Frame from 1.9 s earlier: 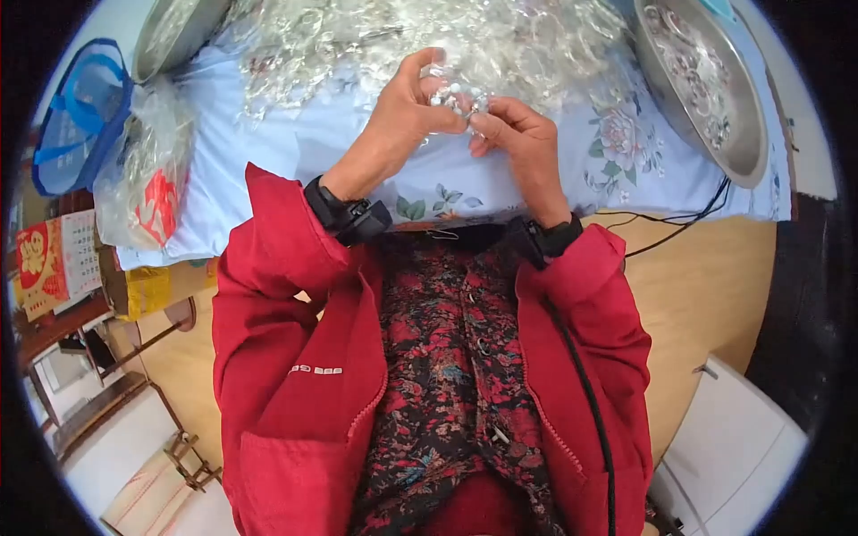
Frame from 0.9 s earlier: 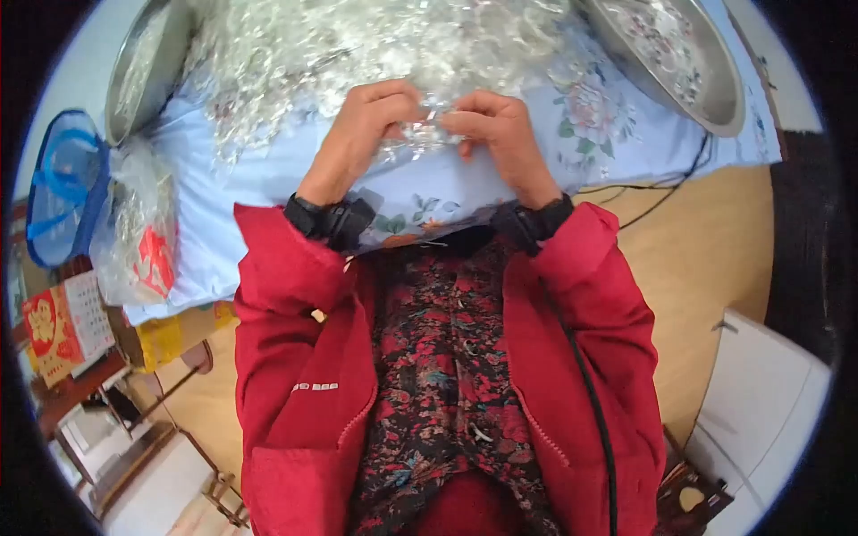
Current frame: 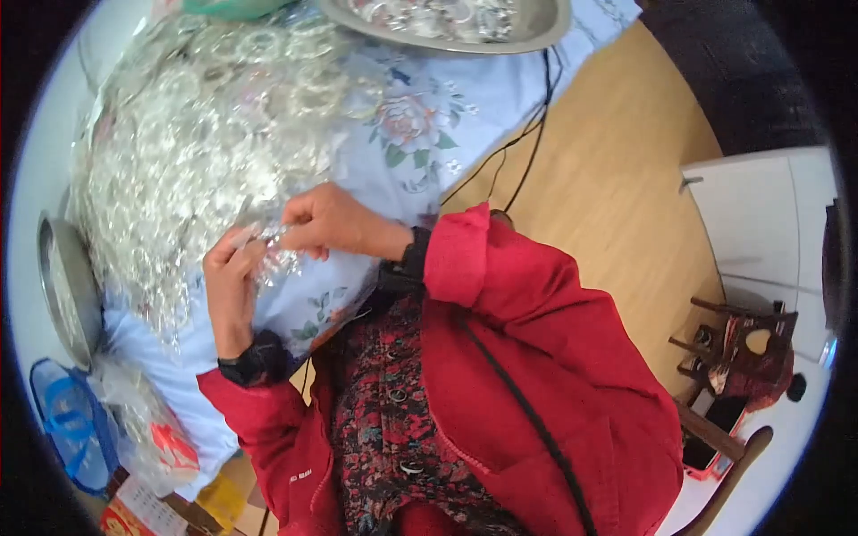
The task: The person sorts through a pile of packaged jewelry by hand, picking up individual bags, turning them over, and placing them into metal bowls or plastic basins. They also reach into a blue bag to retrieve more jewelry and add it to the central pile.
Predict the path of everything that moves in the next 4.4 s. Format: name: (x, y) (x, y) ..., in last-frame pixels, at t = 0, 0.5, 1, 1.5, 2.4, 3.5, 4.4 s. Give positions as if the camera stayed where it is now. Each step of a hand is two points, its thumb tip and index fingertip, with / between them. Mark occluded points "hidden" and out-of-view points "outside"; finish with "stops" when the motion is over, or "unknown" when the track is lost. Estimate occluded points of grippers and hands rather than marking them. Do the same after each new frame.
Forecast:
bagged bracelet with pale beads: (271, 257) (265, 244) (267, 251) (266, 249) (264, 252) (282, 245) (260, 232)
left hand: (259, 246)/(262, 232) (246, 242)/(246, 223) (249, 240)/(257, 234) (247, 237)/(252, 232) (245, 234)/(252, 223) (258, 239)/(268, 235) (250, 237)/(255, 228)
right hand: (284, 242)/(295, 245) (280, 242)/(294, 242) (281, 232)/(283, 233) (281, 214)/(275, 215) (277, 229)/(286, 236) (287, 234)/(289, 233) (276, 211)/(269, 203)

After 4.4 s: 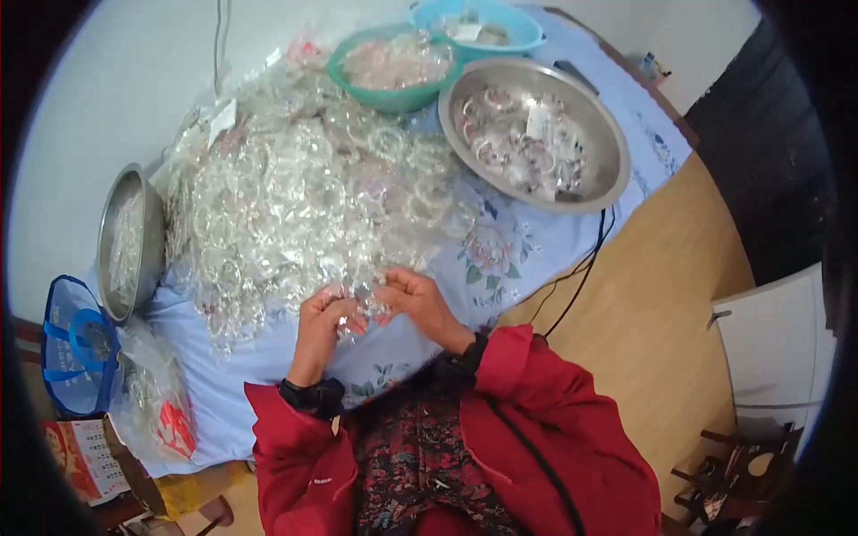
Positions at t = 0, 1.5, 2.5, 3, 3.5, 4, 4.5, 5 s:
silver bangle in clear bag: hidden hidden (343, 303) (343, 303) (310, 293) (144, 260) hidden hidden
left hand: (350, 301)/(356, 296) (364, 216)/(363, 184) (310, 310)/(315, 284) (302, 304)/(298, 280) (272, 298)/(283, 292) (126, 284)/(132, 275) (201, 314)/(205, 304) (216, 326)/(208, 314)

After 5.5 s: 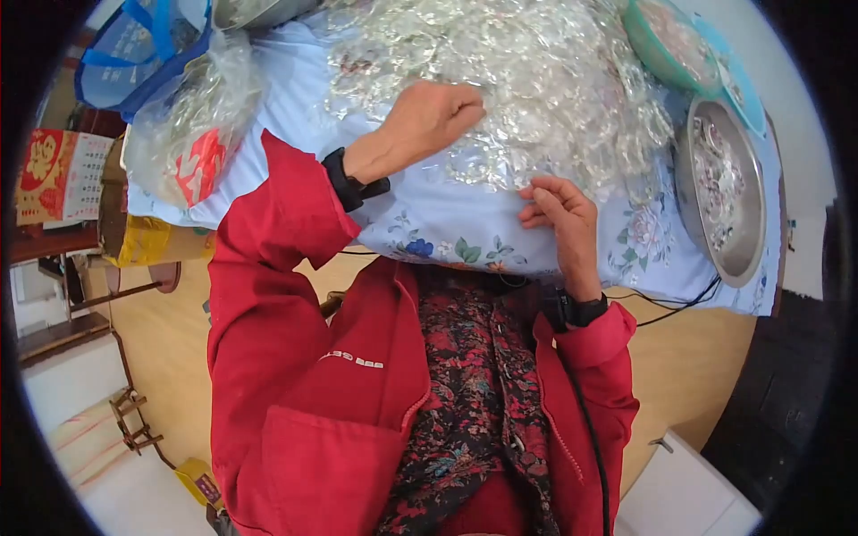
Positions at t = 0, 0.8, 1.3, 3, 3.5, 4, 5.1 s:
silver bangle in clear bag: hidden (514, 109) (524, 169) hidden hidden hidden hidden
jewelry piece in clear bag: hidden hidden hidden hidden (470, 176) (471, 166) (487, 125)
left hand: (472, 120)/(475, 101) (507, 109)/(508, 104) (526, 132)/(533, 144) (441, 237)/(444, 225) (436, 188)/(445, 169) (455, 171)/(454, 139) (487, 97)/(495, 105)
right hand: (543, 191)/(532, 182) (554, 194)/(544, 185) (558, 169)/(548, 163) (562, 216)/(553, 208) (562, 215)/(554, 206) unknown

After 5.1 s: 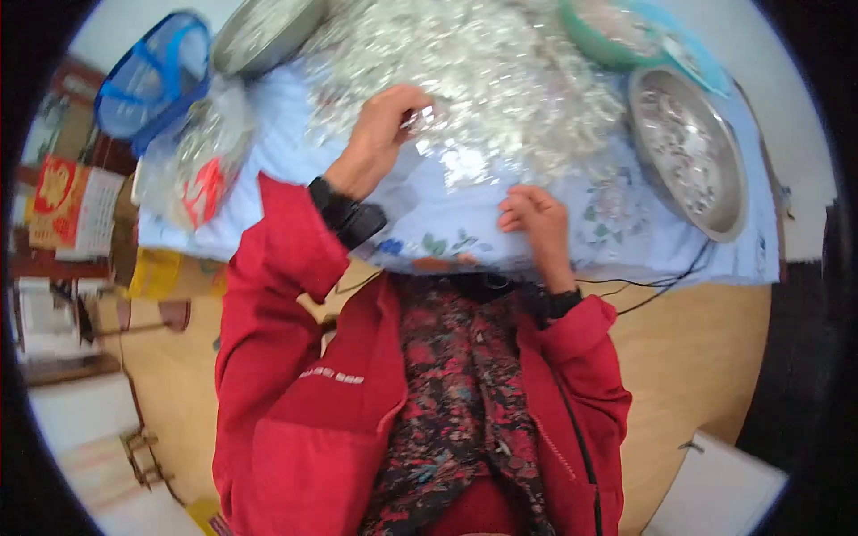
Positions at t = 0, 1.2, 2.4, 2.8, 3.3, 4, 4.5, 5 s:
silver bangle in clear bag: hidden hidden hidden hidden hidden (417, 77) (413, 58) (419, 71)
left hand: (421, 99)/(428, 104) (493, 150)/(517, 117) (421, 98)/(431, 82) (416, 104)/(418, 85) (435, 126)/(436, 112) (392, 67)/(402, 75) stops
right hand: (517, 197)/(510, 192) (526, 198)/(516, 197) (526, 45)/(533, 42) (465, 40)/(497, 19) (496, 36)/(509, 19) (432, 60)/(436, 54) (437, 58)/(433, 65) (441, 62)/(442, 70)

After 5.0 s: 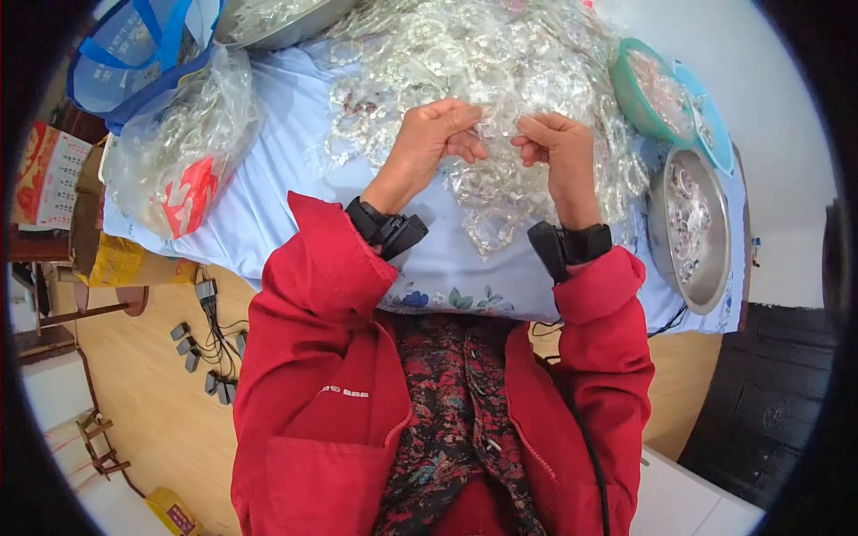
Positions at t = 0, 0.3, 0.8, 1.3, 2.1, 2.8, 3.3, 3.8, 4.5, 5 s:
silver bangle in clear bag: hidden hidden hidden hidden (492, 172) (514, 160) (458, 136) hidden hidden hidden
left hand: (473, 111)/(481, 120) (479, 117)/(478, 130) outside (451, 167)/(455, 146) (472, 170)/(485, 144) (491, 155)/(493, 153) (439, 136)/(438, 128) (481, 168)/(476, 171) (410, 106)/(416, 102) (466, 119)/(466, 104)
right hand: (526, 119)/(521, 126) (531, 122)/(526, 129) (550, 161)/(542, 163) (517, 189)/(524, 162) (518, 221)/(522, 198) (542, 161)/(535, 158) (548, 168)/(544, 155) (531, 178)/(525, 168) (524, 246)/(525, 225) (516, 258)/(522, 227)

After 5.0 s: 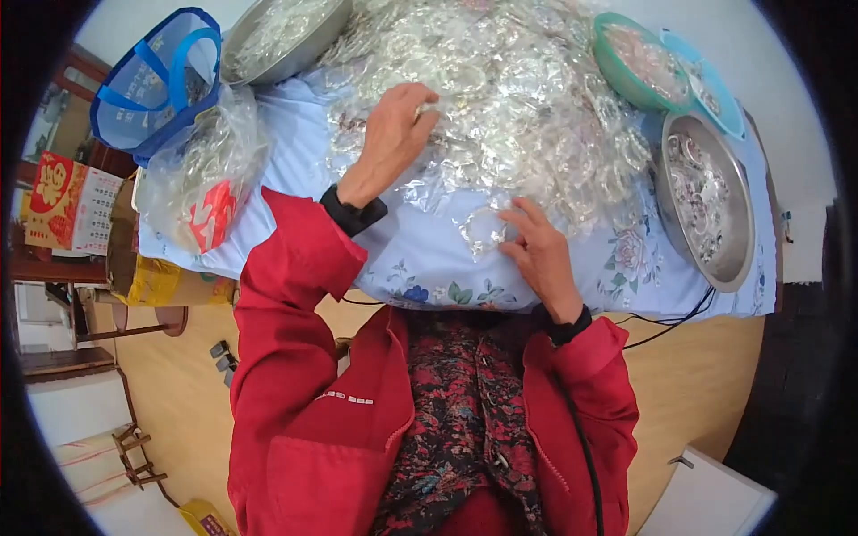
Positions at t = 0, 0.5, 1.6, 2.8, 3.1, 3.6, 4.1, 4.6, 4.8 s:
silver bangle in clear bag: hidden (453, 93) (421, 37) hidden hidden hidden hidden hidden hidden
silver bangle in clear bag: hidden hidden hidden (505, 149) (508, 160) (487, 129) hidden hidden hidden
left hand: (434, 117)/(434, 104) (445, 82)/(443, 71) (390, 62)/(404, 69) (484, 138)/(496, 143) (487, 137)/(498, 147) (452, 124)/(457, 131) (332, 65)/(340, 60) outside outside
right hand: (510, 246)/(509, 214) (507, 235)/(512, 201) (552, 157)/(545, 162) (549, 156)/(540, 150) (539, 150)/(530, 154) (537, 153)/(526, 150) (537, 185)/(528, 178) (542, 189)/(532, 188) (541, 189)/(532, 189)

